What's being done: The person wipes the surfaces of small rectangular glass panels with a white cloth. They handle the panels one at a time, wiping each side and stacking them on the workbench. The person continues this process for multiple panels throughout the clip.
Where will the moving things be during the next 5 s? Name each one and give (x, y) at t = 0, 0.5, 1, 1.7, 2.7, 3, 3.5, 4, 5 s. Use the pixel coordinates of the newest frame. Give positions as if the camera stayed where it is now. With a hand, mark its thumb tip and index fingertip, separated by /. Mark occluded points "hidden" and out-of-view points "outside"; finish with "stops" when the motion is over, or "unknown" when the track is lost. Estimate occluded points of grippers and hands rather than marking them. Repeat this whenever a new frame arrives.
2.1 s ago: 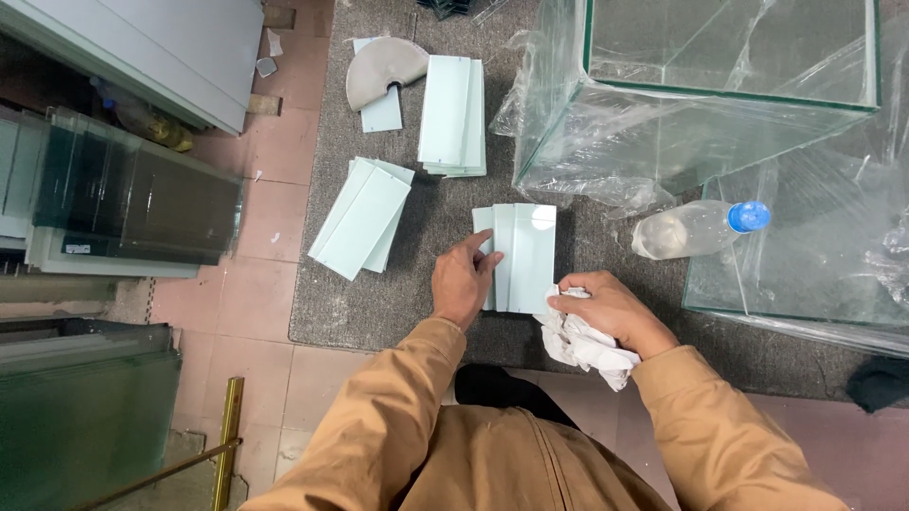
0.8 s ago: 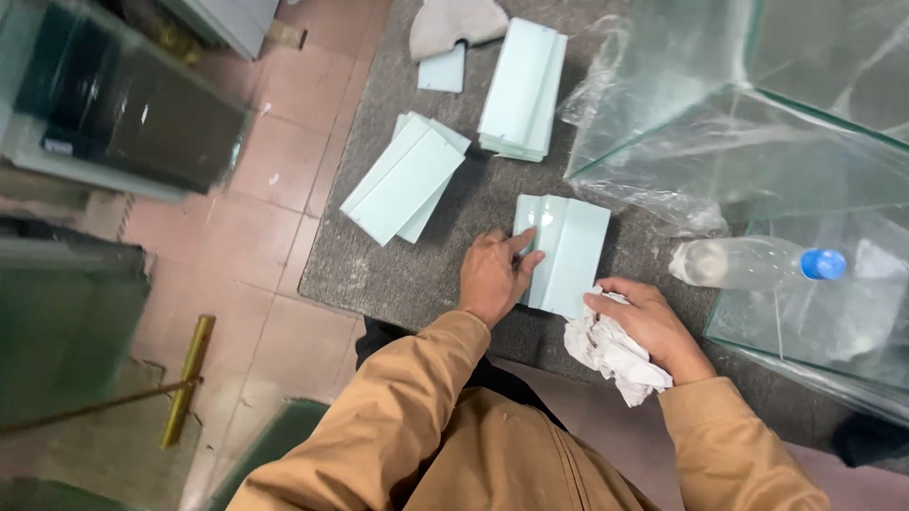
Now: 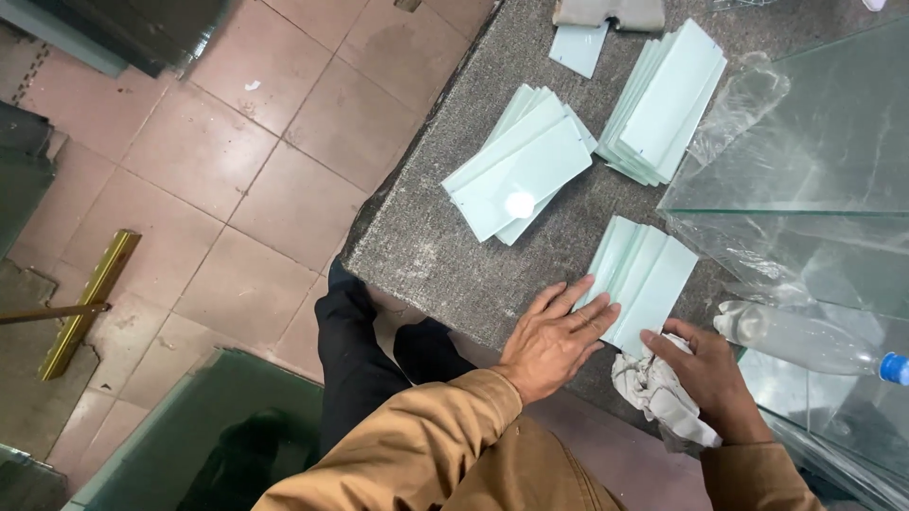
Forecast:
crumpled white cloth: (659, 393) (656, 395) (673, 413) (651, 413) (658, 415) (660, 472) outside outside (491, 498)
left hand: (595, 341)/(618, 307) (602, 341)/(616, 313) (597, 341)/(621, 317) (590, 342)/(616, 311) (588, 319)/(599, 277) (563, 264)/(562, 217) (572, 222)/(560, 130) (605, 249)/(613, 214) (583, 237)/(619, 198)
right hand: (644, 334)/(662, 324) (634, 333)/(644, 325) (650, 363)/(650, 326) (655, 372)/(649, 325) (667, 382)/(655, 332) (665, 430)/(659, 389) outside/(559, 478) outside (481, 474)/(474, 484)

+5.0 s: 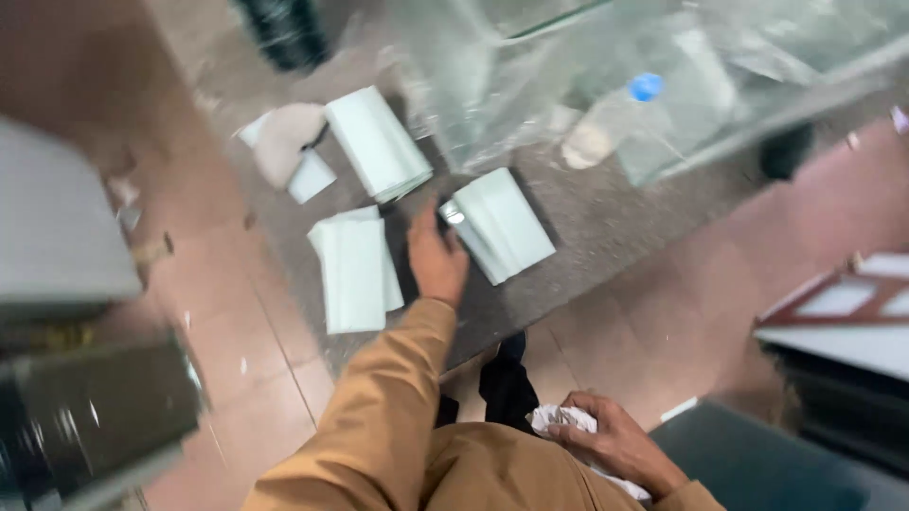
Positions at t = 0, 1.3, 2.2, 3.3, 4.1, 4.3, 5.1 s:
crumpled white cloth: (571, 429) (608, 379) (604, 318) (613, 291) (583, 263) stops
left hand: (448, 235)/(434, 197) (472, 291)/(483, 266) (490, 295)/(475, 272) (467, 250)/(440, 212) (466, 236)/(445, 199) (467, 236)/(446, 198) (490, 271)/(445, 194)
right hand: (547, 424)/(557, 432) (588, 362)/(569, 320) (574, 314)/(539, 270) (587, 279)/(552, 234) (547, 249)/(537, 232) (549, 247)/(536, 231) (549, 240)/(536, 226)

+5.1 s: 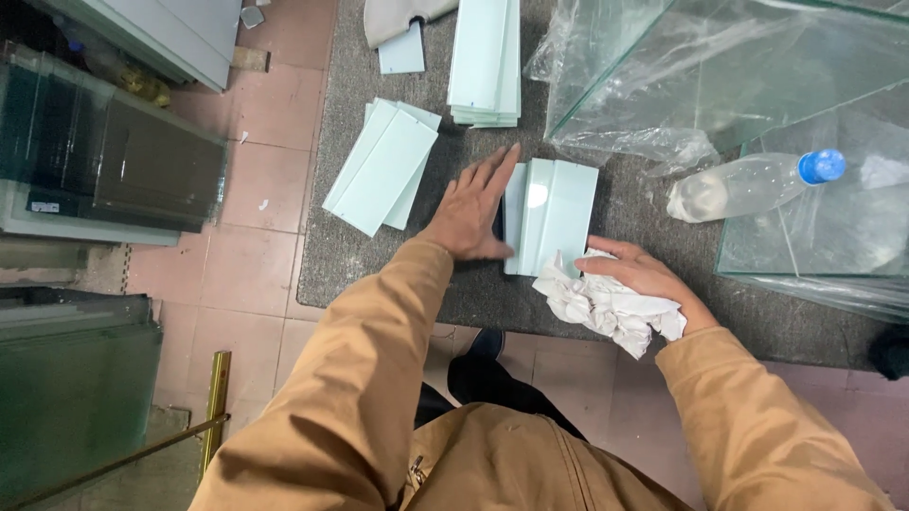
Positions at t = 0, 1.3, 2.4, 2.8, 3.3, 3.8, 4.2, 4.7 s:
crumpled white cloth: (605, 305) (610, 302) (666, 283) (699, 286) stops
left hand: (510, 251)/(518, 146) (516, 287)/(522, 167) (518, 286)/(529, 176) (518, 283)/(528, 189) stops
right hand: (589, 261)/(586, 243) (591, 261)/(584, 242) (649, 249)/(673, 214) (532, 225)/(612, 186) (521, 237)/(597, 179) stops

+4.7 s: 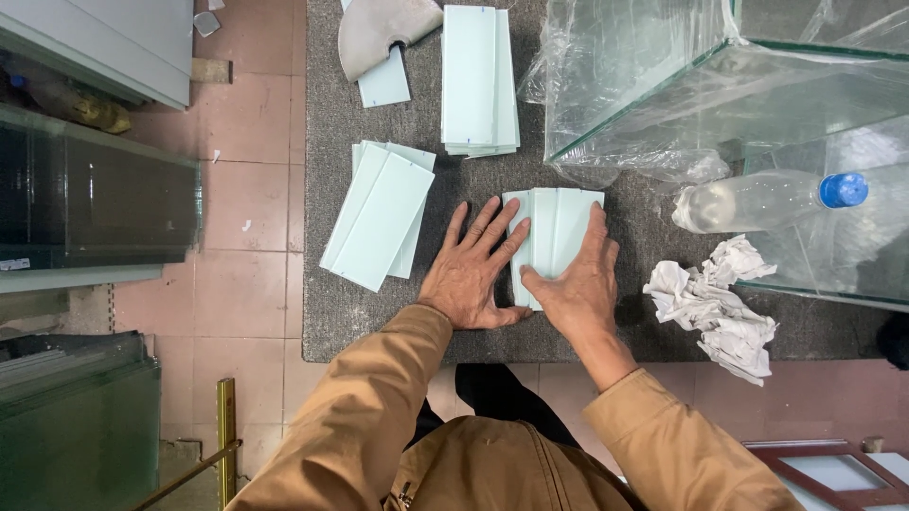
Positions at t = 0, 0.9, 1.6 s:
left hand: (525, 313)/(534, 221) (534, 316)/(519, 218) (417, 227)/(350, 182)
right hand: (528, 275)/(599, 207) (601, 231)/(631, 218) (664, 335)/(680, 306)

